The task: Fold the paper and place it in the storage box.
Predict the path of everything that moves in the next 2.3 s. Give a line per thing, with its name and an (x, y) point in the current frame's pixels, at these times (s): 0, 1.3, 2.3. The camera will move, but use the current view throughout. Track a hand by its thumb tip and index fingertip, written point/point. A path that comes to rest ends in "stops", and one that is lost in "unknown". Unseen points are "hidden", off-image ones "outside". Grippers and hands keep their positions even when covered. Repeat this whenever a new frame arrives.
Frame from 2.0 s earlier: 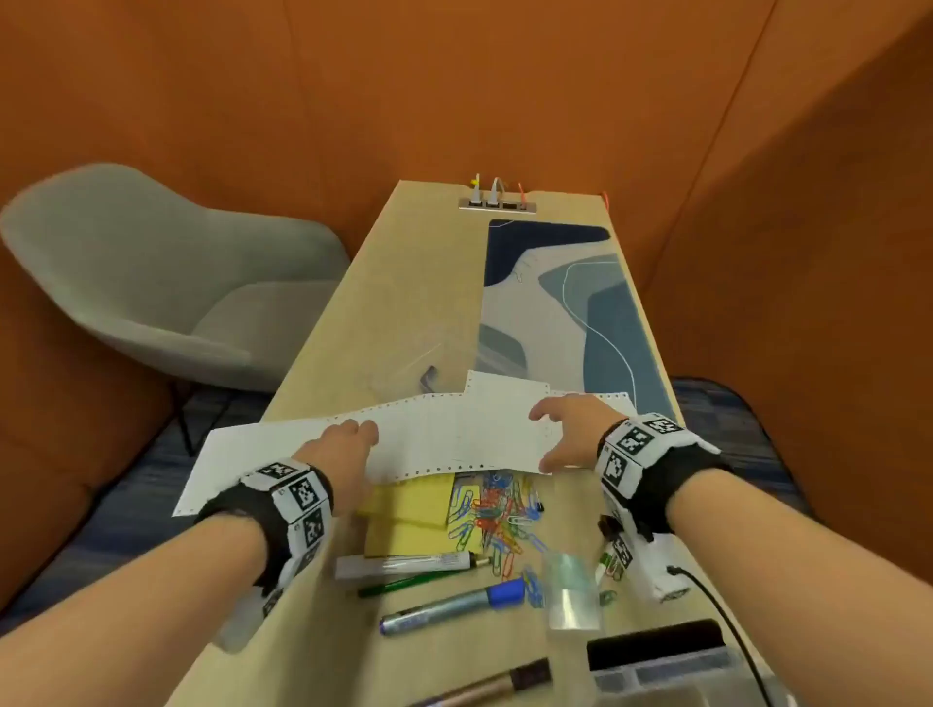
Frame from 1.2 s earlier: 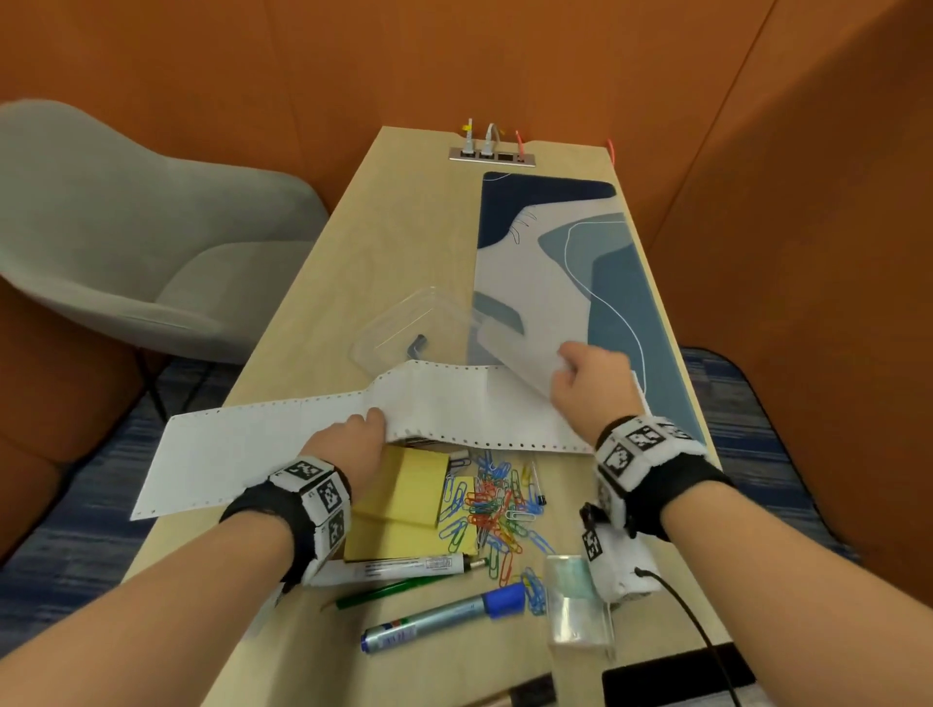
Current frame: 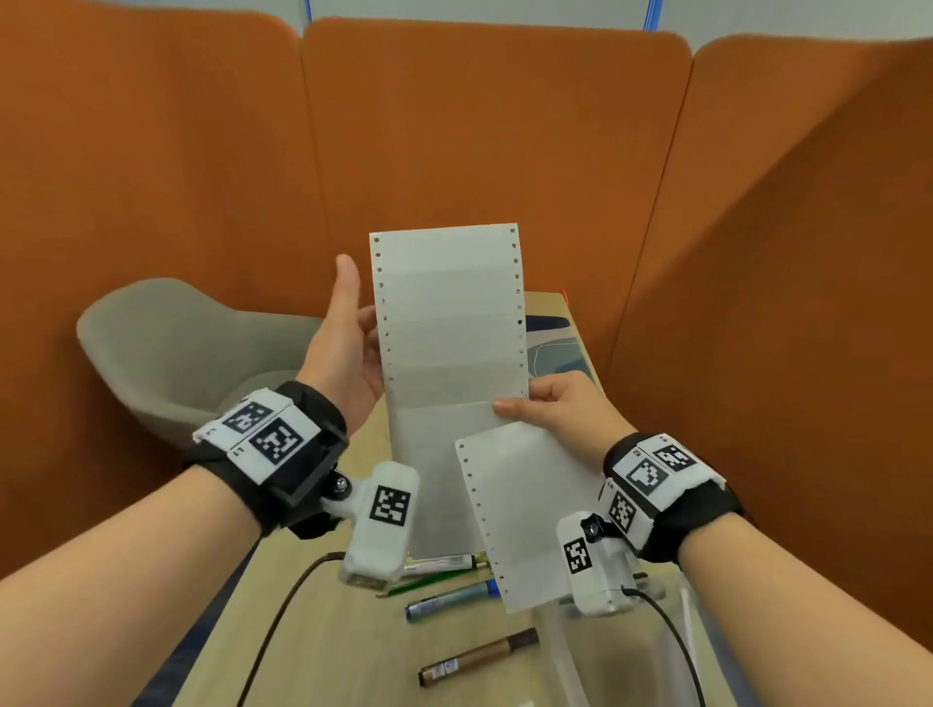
long perforated white paper strip: (452, 379) (519, 423) (504, 393)
short perforated white paper sheet: (525, 510) (511, 455) (511, 413)
left hand: (364, 258)/(425, 298) (494, 412)/(512, 356) (507, 384)/(513, 386)
right hand: (495, 404)/(493, 412) (534, 336)/(519, 354) (597, 284)/(590, 303)

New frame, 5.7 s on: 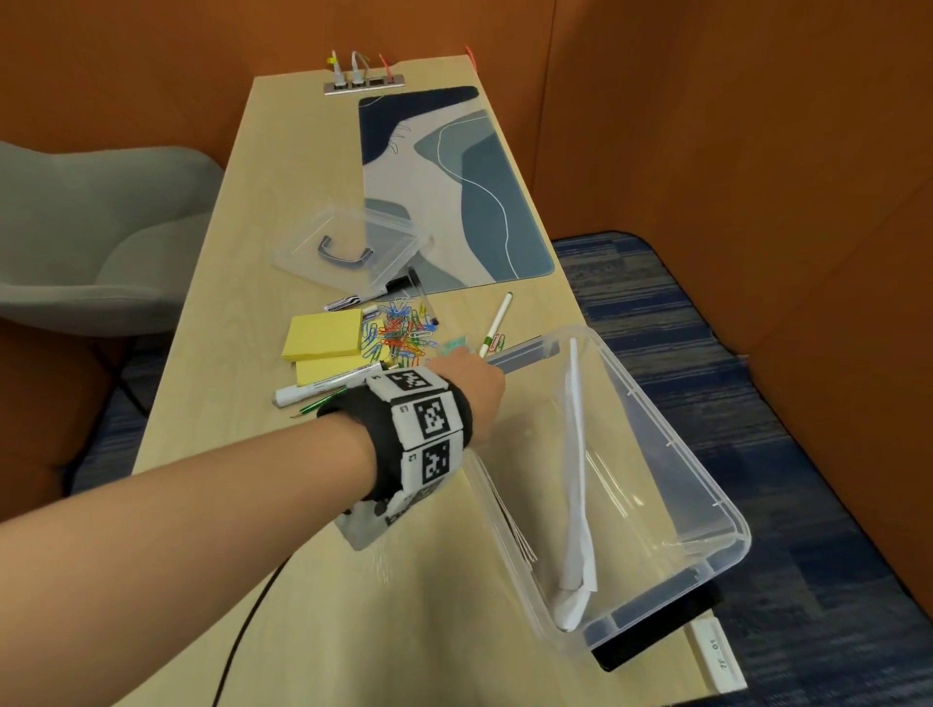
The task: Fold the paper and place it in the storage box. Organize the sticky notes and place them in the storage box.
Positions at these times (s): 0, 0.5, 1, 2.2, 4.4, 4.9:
square yellow sticky note pad: (324, 334) (324, 334) (324, 334) (332, 336) (273, 347) (284, 302)
larger yellow sticky note pad: (328, 369) (328, 369) hidden (338, 375) (350, 371) (346, 290)

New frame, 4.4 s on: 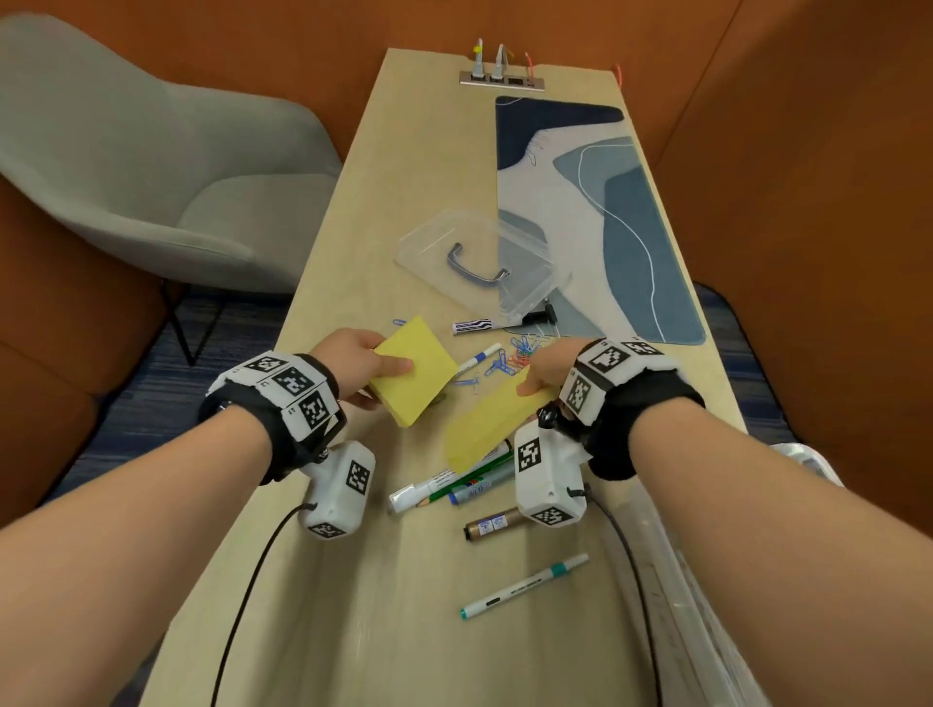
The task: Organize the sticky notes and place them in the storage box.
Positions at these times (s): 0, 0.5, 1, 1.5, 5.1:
square yellow sticky note pad: (413, 370) (494, 343) (596, 309) (654, 340) (627, 637)
larger yellow sticky note pad: (493, 418) (567, 347) (655, 267) (661, 357) (606, 648)
left hand: (413, 362)/(406, 355) (505, 360)/(515, 357) (651, 336)/(595, 297) (735, 317)/(645, 302) unknown
right hand: (517, 359)/(534, 363) (594, 303)/(574, 308) (710, 310)/(648, 287) (755, 347)/(694, 339) unknown

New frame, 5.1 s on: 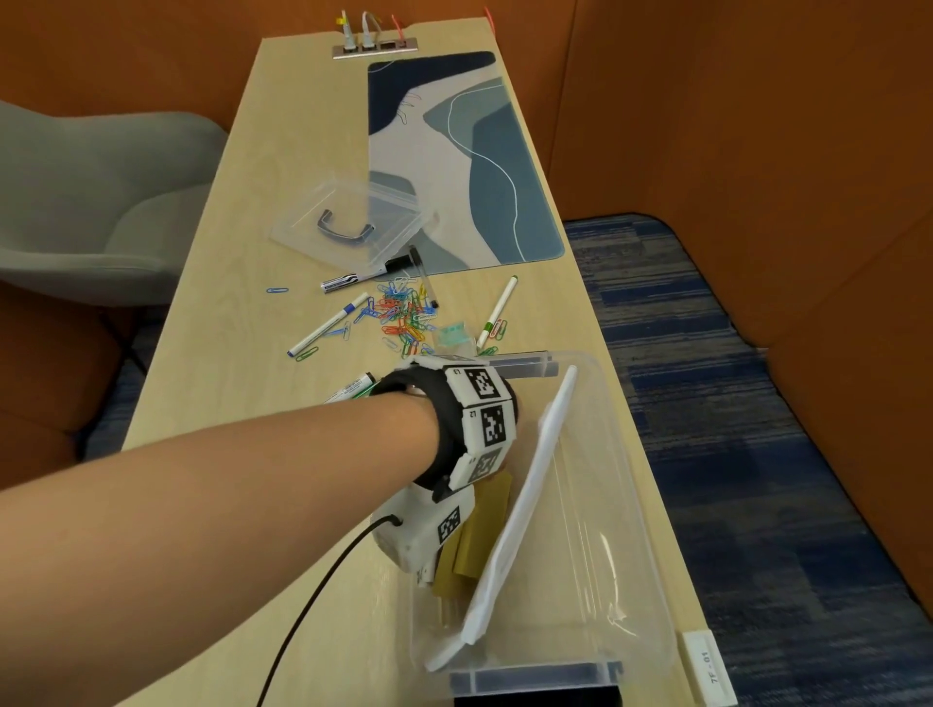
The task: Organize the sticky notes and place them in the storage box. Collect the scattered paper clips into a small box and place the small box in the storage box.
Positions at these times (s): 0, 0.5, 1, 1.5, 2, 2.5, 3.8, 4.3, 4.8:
small clear paper clip box: (455, 340) (455, 340) (455, 340) (455, 340) (425, 267) (457, 242) (475, 311) (475, 298) (483, 294)
pile of colored paper clips: (401, 313) (401, 313) (401, 313) (401, 313) (401, 313) (401, 313) (426, 305) (408, 310) (408, 310)

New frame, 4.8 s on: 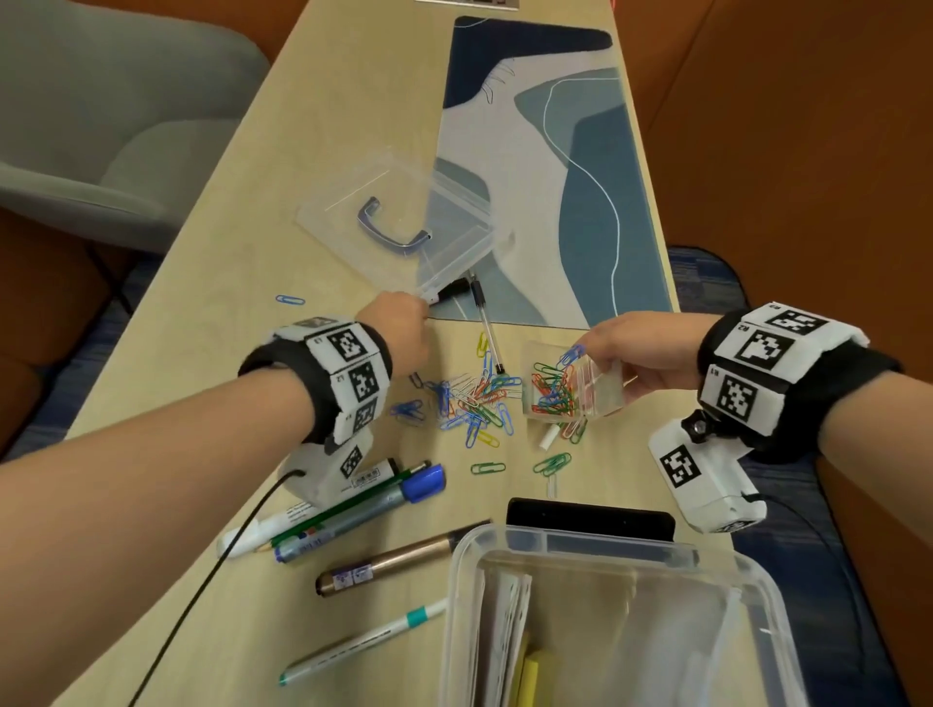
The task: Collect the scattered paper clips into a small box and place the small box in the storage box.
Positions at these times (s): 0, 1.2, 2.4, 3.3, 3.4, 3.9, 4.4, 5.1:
small clear paper clip box: (571, 383) (585, 392) (594, 380) (581, 386) (582, 385) (587, 384) (558, 385) (628, 362)
pile of colored paper clips: (475, 402) (475, 402) (475, 402) (510, 416) (508, 417) (564, 399) (550, 393) (617, 372)
thin white marker with blue band: hidden (379, 391) (375, 341) stops
left hand: (414, 334)/(418, 321) (351, 410)/(363, 414) (371, 438)/(368, 430) (476, 421)/(495, 404) (472, 413)/(489, 400) (585, 372)/(590, 350) (533, 335)/(553, 339) (516, 331)/(535, 340)
right hand: (598, 366)/(575, 371) (615, 368)/(593, 372) (625, 358)/(605, 364) (577, 326)/(560, 338) (580, 319)/(561, 334) (573, 317)/(551, 341) (552, 313)/(539, 333) (639, 278)/(598, 319)

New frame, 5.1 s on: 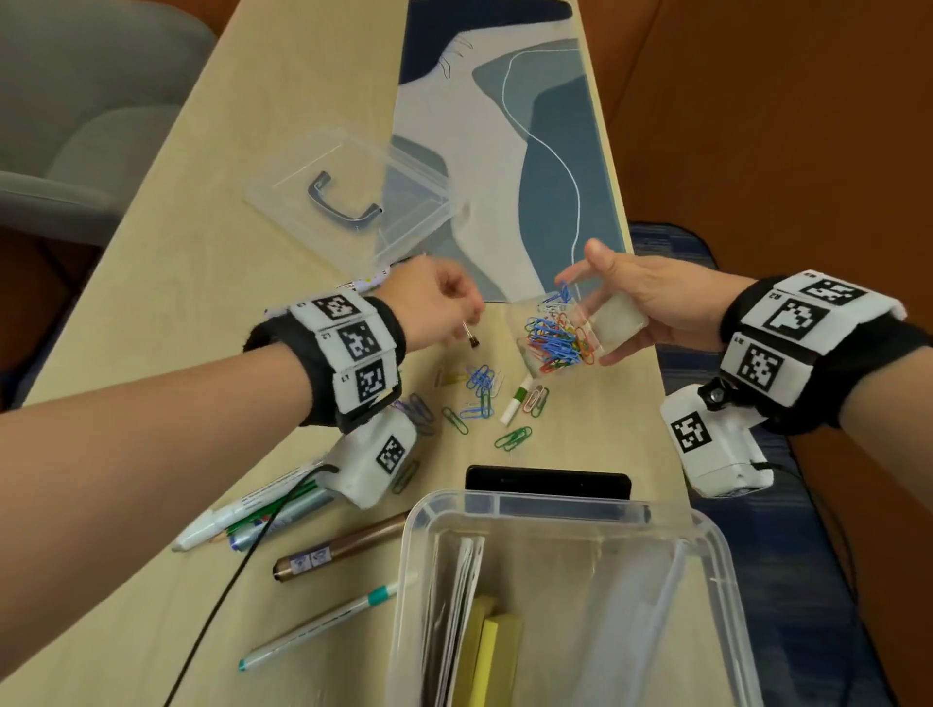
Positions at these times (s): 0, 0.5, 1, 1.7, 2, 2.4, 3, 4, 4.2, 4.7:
small clear paper clip box: (576, 331) (594, 342) (574, 341) (552, 342) (556, 343) (560, 342) (533, 366) (564, 358) (561, 355) (538, 362)
pile of colored paper clips: (555, 338) (575, 346) (555, 348) (526, 350) (535, 350) (538, 349) (515, 374) (537, 363) (534, 360) (511, 368)
left hand: (469, 307)/(487, 315) (523, 394)/(532, 376) (482, 424)/(497, 419) (415, 460)/(431, 463) (477, 407)/(497, 348) (450, 413)/(451, 329) (514, 318)/(539, 330) (461, 386)/(480, 383) (474, 416)/(498, 370) (408, 452)/(444, 359)
right hand: (580, 244)/(550, 291) (608, 257)/(572, 302) (583, 255)/(552, 301) (554, 258)/(519, 281) (562, 259)/(531, 281) (563, 261)/(529, 283) (537, 282)/(504, 290) (573, 277)/(539, 298) (569, 273)/(539, 299) (544, 278)/(516, 314)

